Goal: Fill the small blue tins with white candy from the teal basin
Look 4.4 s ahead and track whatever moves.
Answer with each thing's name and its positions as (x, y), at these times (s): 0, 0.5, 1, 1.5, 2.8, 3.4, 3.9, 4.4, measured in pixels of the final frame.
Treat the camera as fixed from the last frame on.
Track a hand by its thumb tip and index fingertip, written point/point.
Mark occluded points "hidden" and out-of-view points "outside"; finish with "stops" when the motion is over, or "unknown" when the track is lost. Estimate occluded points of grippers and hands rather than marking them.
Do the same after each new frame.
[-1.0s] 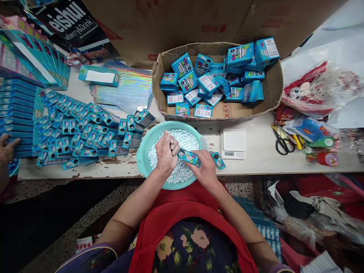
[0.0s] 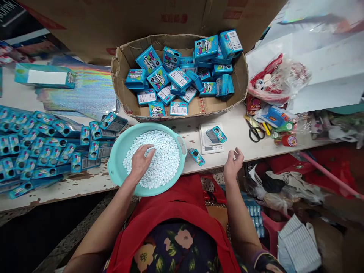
small blue candy tin: (216, 135) (216, 135) (214, 132) (176, 154) (220, 134) (218, 134) (218, 134) (197, 143)
left hand: (154, 150)/(154, 147) (158, 147)/(159, 146) (159, 146)/(160, 145) (154, 138)/(161, 141) (150, 148)/(150, 147) (157, 146)/(157, 145) (158, 148)/(158, 147) (162, 159)/(157, 143)
right hand: (231, 151)/(235, 148) (225, 155)/(230, 152) (212, 137)/(219, 132) (174, 160)/(174, 148) (218, 138)/(227, 134) (239, 150)/(238, 149) (225, 147)/(233, 141) (193, 149)/(197, 139)

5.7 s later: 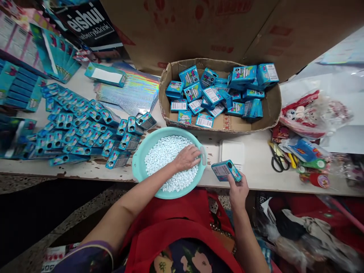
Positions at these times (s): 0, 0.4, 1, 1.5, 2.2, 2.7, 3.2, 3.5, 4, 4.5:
small blue candy tin: (226, 171) (225, 171) (182, 170) (185, 166) (184, 167) (188, 169) (199, 171) (192, 165) (180, 170) (184, 171)
left hand: (199, 161)/(200, 155) (181, 162)/(180, 160) (171, 150)/(171, 152) (176, 146)/(174, 148) (174, 145)/(176, 157) (171, 144)/(175, 155) (190, 161)/(188, 158) (177, 155)/(174, 158) (166, 146)/(167, 152) (171, 145)/(173, 154)
right hand: (230, 175)/(235, 171) (231, 170)/(234, 165) (176, 170)/(179, 163) (177, 170)/(182, 160) (176, 170)/(182, 161) (181, 173)/(187, 162) (192, 176)/(199, 164) (186, 169)/(193, 160) (173, 171)/(178, 162) (175, 175)/(182, 163)

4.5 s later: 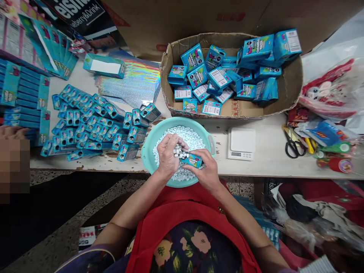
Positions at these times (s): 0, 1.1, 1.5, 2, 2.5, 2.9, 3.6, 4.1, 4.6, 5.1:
small blue candy tin: (192, 160) (200, 156) (255, 144) (225, 153) (194, 152) (240, 146) (251, 136) stops
small blue candy tin: (219, 79) (219, 79) (219, 79) (219, 79) (219, 79) (219, 79) (221, 88) (214, 172) (224, 181) (240, 178)
left hand: (178, 134)/(180, 144) (184, 140)/(184, 138) (187, 149)/(186, 148) (183, 132)/(183, 141) (183, 128)/(188, 139) (193, 127)/(193, 125) (221, 104)/(222, 79) (190, 149)/(189, 141) (186, 147)/(186, 149) (184, 153)/(184, 151)
right hand: (184, 164)/(189, 152) (196, 164)/(202, 152) (251, 145)/(261, 141) (219, 156)/(228, 146) (187, 156)/(193, 145) (238, 147)/(246, 141) (262, 159)/(265, 155) (213, 169)/(214, 162) (228, 178)/(229, 173) (247, 174)/(245, 173)

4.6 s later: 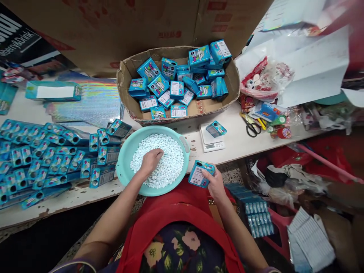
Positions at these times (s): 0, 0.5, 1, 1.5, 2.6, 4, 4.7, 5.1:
small blue candy tin: (216, 129) (216, 129) (216, 129) (216, 129) (216, 129) (186, 149) (181, 158) (180, 160)
small blue candy tin: (201, 174) (215, 167) (218, 170) (222, 170) (223, 172) (202, 151) (193, 151) (193, 151)
left hand: (163, 154)/(164, 155) (163, 159)/(163, 158) (164, 147)/(163, 149) (211, 125)/(214, 126) (194, 135)/(193, 136) (187, 155)/(186, 144) (162, 143)/(170, 145) (164, 146)/(170, 148)
right hand: (203, 170)/(204, 166) (218, 162)/(218, 161) (222, 164)/(221, 164) (227, 165)/(225, 164) (226, 168)/(225, 168) (196, 158)/(205, 146) (182, 165)/(184, 155) (181, 166)/(183, 156)

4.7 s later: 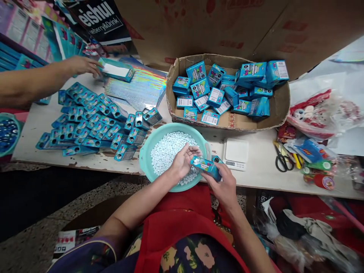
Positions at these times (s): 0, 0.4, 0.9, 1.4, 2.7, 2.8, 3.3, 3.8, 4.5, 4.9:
small blue candy tin: (205, 165) (203, 166) (198, 166) (126, 160) (125, 157) stops
small blue candy tin: (217, 160) (217, 160) (217, 160) (219, 164) (206, 168) (200, 164) (190, 165) (193, 168) (194, 167) (195, 165)
left hand: (189, 143)/(197, 148) (190, 147)/(196, 151) (187, 171)/(197, 154) (127, 163)/(119, 157) (180, 140)/(181, 145) (178, 139)/(180, 145) (181, 141)/(181, 145) (187, 144)/(186, 148) (190, 143)/(190, 150) (191, 142)/(191, 148)
right hand: (203, 172)/(209, 163) (201, 172)/(206, 164) (196, 173)/(202, 163) (221, 169)/(231, 160) (205, 168)/(211, 160) (196, 168)/(202, 160) (183, 167)/(189, 159) (186, 170)/(192, 161) (187, 169)/(194, 160) (189, 167)/(194, 159)

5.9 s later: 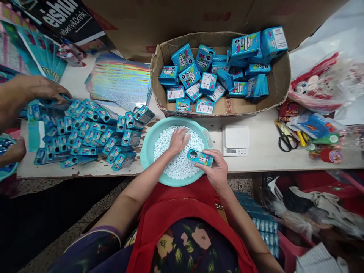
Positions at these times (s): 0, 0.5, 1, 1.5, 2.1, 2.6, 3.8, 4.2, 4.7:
small blue candy tin: (200, 158) (198, 158) (188, 161) (191, 161) (190, 158) (191, 155) (244, 137) stops
small blue candy tin: (208, 83) (208, 83) (208, 83) (208, 83) (208, 83) (208, 83) (212, 81) (210, 133) (205, 168)
left hand: (190, 135)/(189, 133) (177, 139)/(177, 147) (171, 136)/(172, 145) (171, 135)/(176, 146) (169, 136)/(175, 148) (172, 132)/(177, 145) (210, 90)/(209, 78) (200, 133)/(200, 131) (196, 155)/(196, 165)
right hand: (196, 163)/(202, 153) (193, 162)/(199, 152) (181, 164)/(186, 155) (184, 164)/(189, 154) (185, 161)/(190, 152) (185, 158)/(190, 149) (260, 152)/(265, 150) (226, 162)/(232, 145) (198, 183)/(206, 160)

